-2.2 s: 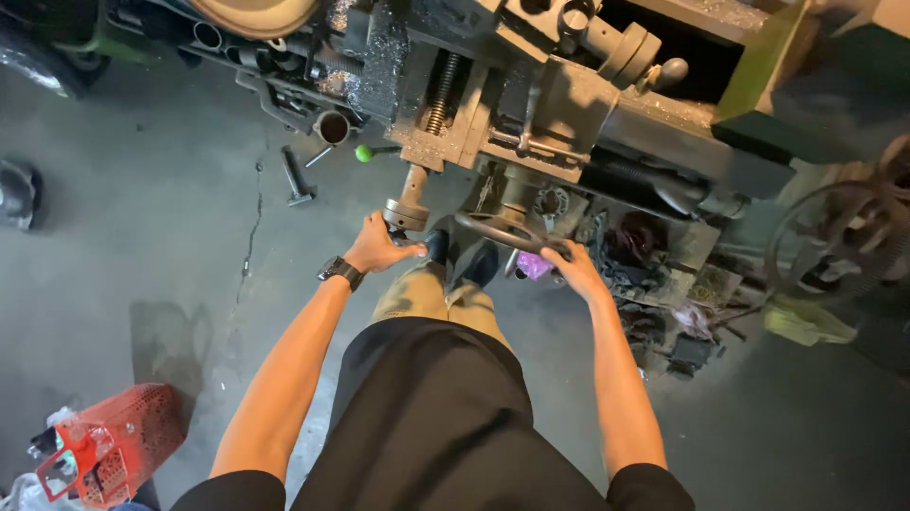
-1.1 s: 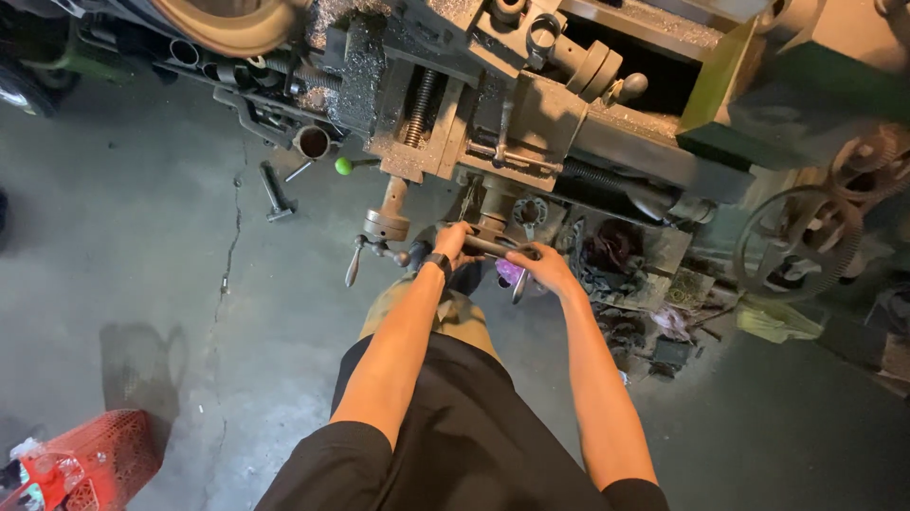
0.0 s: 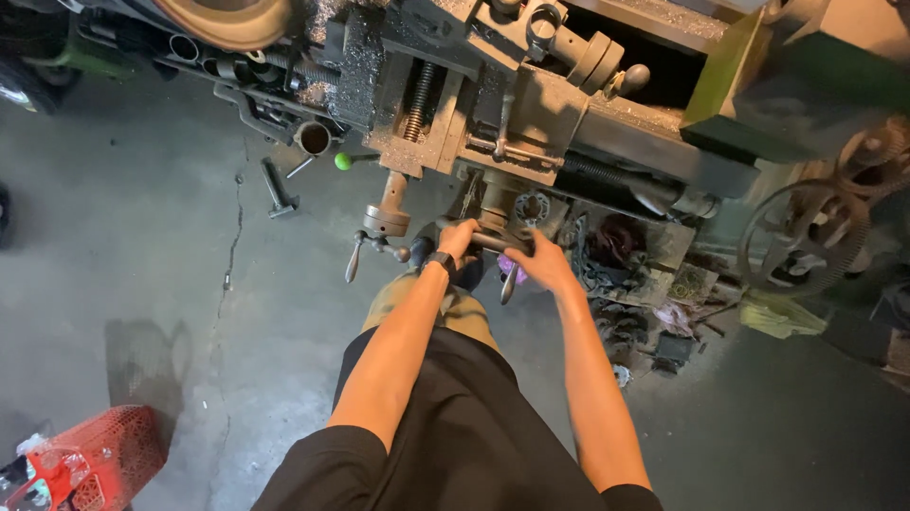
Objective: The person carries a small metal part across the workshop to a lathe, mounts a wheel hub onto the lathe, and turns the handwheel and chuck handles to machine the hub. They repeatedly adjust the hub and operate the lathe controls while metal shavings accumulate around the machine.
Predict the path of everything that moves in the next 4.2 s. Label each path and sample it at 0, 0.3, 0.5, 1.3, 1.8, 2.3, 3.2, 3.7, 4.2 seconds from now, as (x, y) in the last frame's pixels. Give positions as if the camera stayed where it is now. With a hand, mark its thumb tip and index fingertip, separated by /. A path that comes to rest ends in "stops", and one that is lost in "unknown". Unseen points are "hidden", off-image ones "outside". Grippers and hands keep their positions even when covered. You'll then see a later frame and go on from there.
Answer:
left hand: (478, 225)/(478, 231) (471, 221)/(471, 227) (470, 218)/(472, 228) (482, 223)/(480, 236) (468, 218)/(469, 224) (461, 215)/(443, 222) (409, 249)/(368, 216) stops
right hand: (507, 251)/(524, 235) (504, 250)/(517, 247) (497, 248)/(515, 251) (483, 242)/(508, 240) (486, 241)/(504, 255) (474, 240)/(509, 247) (463, 234)/(500, 244) (455, 232)/(494, 240) (450, 229)/(488, 232)

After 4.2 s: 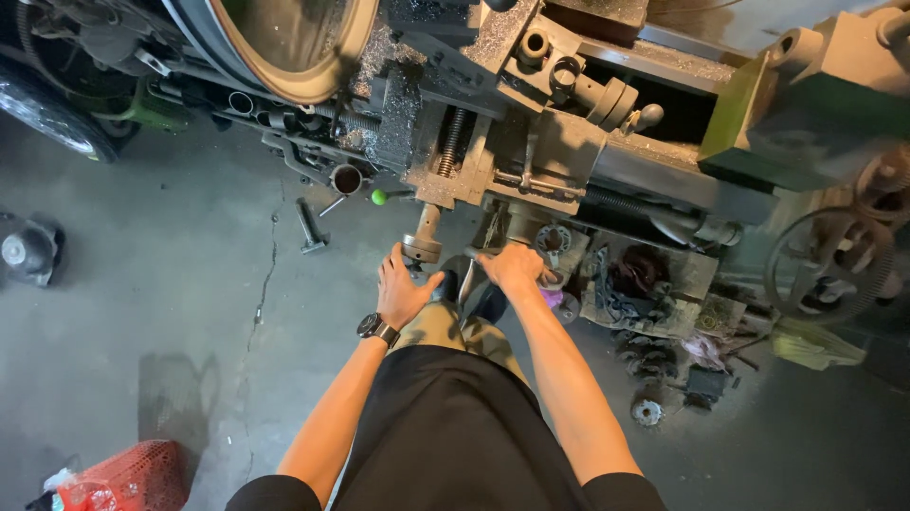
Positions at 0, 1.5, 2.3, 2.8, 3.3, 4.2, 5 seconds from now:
left hand: (440, 277)/(396, 243) (440, 278)/(397, 244) (441, 280)/(397, 243) (441, 281)/(397, 240) (439, 282)/(399, 244) (496, 272)/(490, 254) (529, 283)/(513, 264)
right hand: (475, 257)/(510, 260) (465, 253)/(503, 259) (465, 253)/(501, 257) (465, 253)/(502, 257) (498, 248)/(527, 264) (548, 270)/(546, 260) (540, 256)/(543, 258)

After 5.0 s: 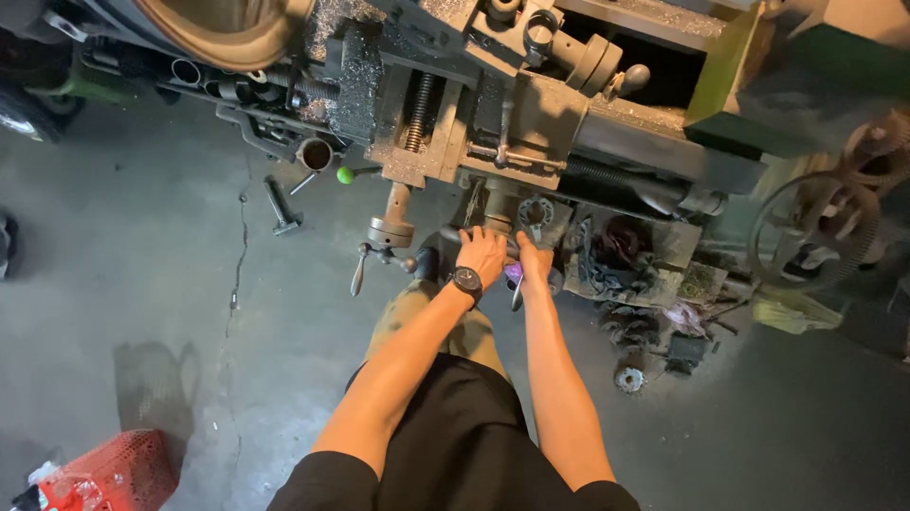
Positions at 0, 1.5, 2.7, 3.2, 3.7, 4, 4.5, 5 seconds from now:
left hand: (511, 261)/(495, 241) (509, 253)/(492, 240) (509, 260)/(495, 244) (506, 255)/(504, 248) (517, 259)/(515, 246) (518, 266)/(525, 244) (423, 268)/(370, 220) (416, 268)/(372, 233)
right hand: (523, 232)/(526, 233) (520, 237)/(519, 240) (543, 241)/(536, 244) (520, 240)/(529, 240) (528, 247)/(528, 239) (531, 244)/(531, 240) (535, 243)/(534, 245) (526, 256)/(527, 243)

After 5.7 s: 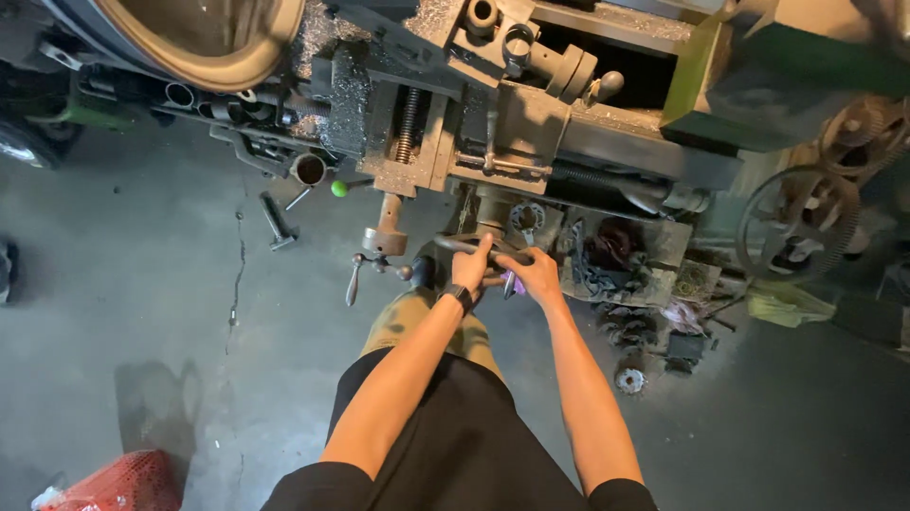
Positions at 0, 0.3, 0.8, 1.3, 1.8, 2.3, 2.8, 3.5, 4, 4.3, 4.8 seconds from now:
left hand: (487, 235)/(493, 250) (483, 241)/(482, 250) (473, 240)/(477, 248) (466, 239)/(468, 251) (484, 243)/(486, 258) (499, 259)/(505, 274) (488, 265)/(474, 253) (398, 282)/(356, 244) (409, 286)/(371, 262) (425, 274)/(371, 237) (492, 240)/(495, 255)
right hand: (501, 258)/(512, 258) (494, 260)/(509, 262) (484, 260)/(511, 262) (472, 258)/(504, 260) (475, 253)/(502, 259) (513, 262)/(519, 254) (526, 253)/(523, 254) (522, 261)/(531, 256) (510, 260)/(515, 248) (508, 260)/(515, 248) (494, 257)/(514, 249)

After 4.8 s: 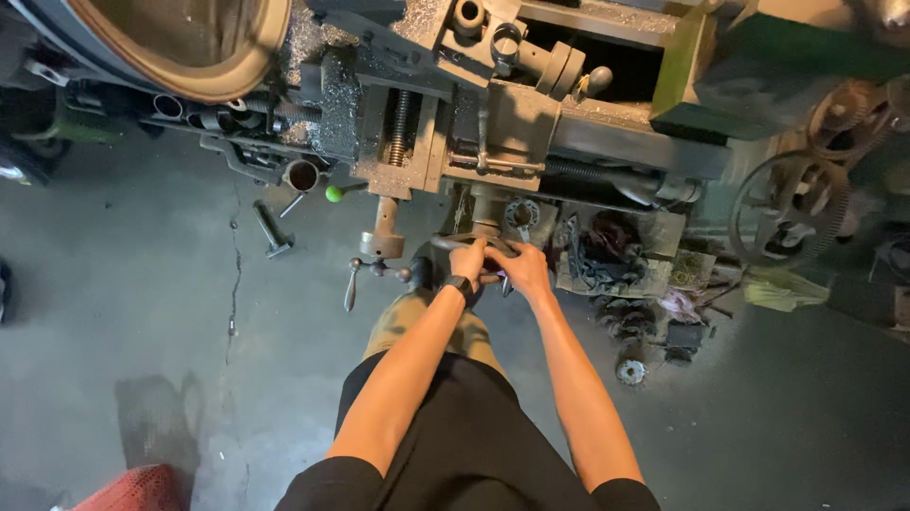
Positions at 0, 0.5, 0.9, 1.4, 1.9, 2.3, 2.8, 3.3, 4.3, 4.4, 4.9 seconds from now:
large metal handwheel: (479, 247) (479, 247) (478, 246) (480, 250) (490, 250) (496, 254) (493, 252) (483, 251) stops
left hand: (485, 234)/(488, 249) (469, 238)/(474, 247) (464, 237)/(467, 243) (455, 237)/(460, 243) (476, 261)/(467, 245) (418, 277)/(365, 236) (418, 278)/(366, 241) (490, 243)/(490, 256) (470, 241)/(472, 249) (469, 240)/(469, 248) (484, 258)/(478, 272)
right hand: (487, 251)/(507, 242) (470, 250)/(499, 245) (460, 249)/(497, 255) (455, 246)/(489, 251) (530, 246)/(528, 246) (535, 248)/(521, 249) (524, 260)/(525, 261) (498, 257)/(517, 255) (467, 257)/(505, 268) (463, 256)/(503, 269) (504, 242)/(520, 245)

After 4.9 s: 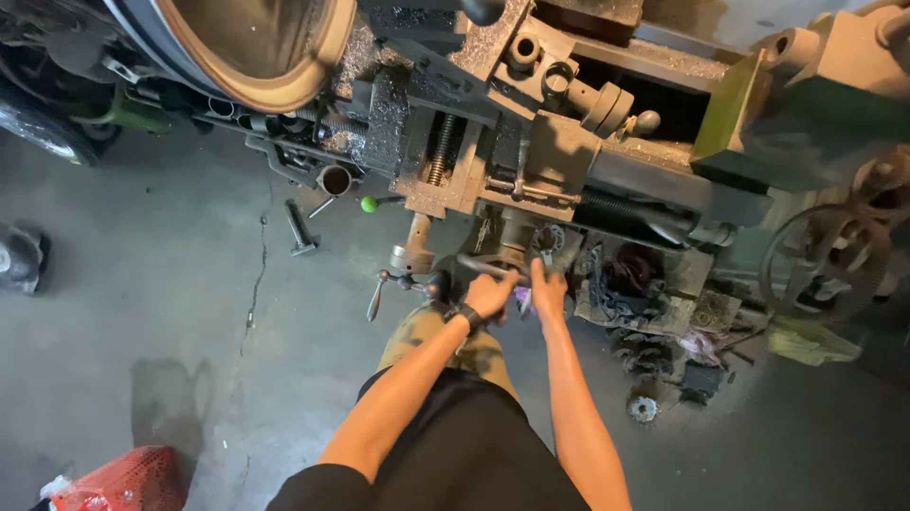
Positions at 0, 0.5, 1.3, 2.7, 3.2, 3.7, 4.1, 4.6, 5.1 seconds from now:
large metal handwheel: (505, 271) (509, 272) (506, 281) (549, 288) stops
small metal bearing ring: (556, 84) (556, 84) (556, 84) hidden hidden hidden (647, 87) (437, 181) (458, 238)
left hand: (511, 275)/(502, 288) (508, 280)/(495, 266) (566, 336)/(573, 302) (266, 235)/(278, 246) (154, 103)/(170, 99) (318, 207)/(328, 223) (420, 219)/(420, 229) (411, 199)/(425, 143) (468, 261)/(488, 225)
right hand: (532, 261)/(547, 266) (546, 271)/(549, 274) (485, 308)/(485, 309) unknown

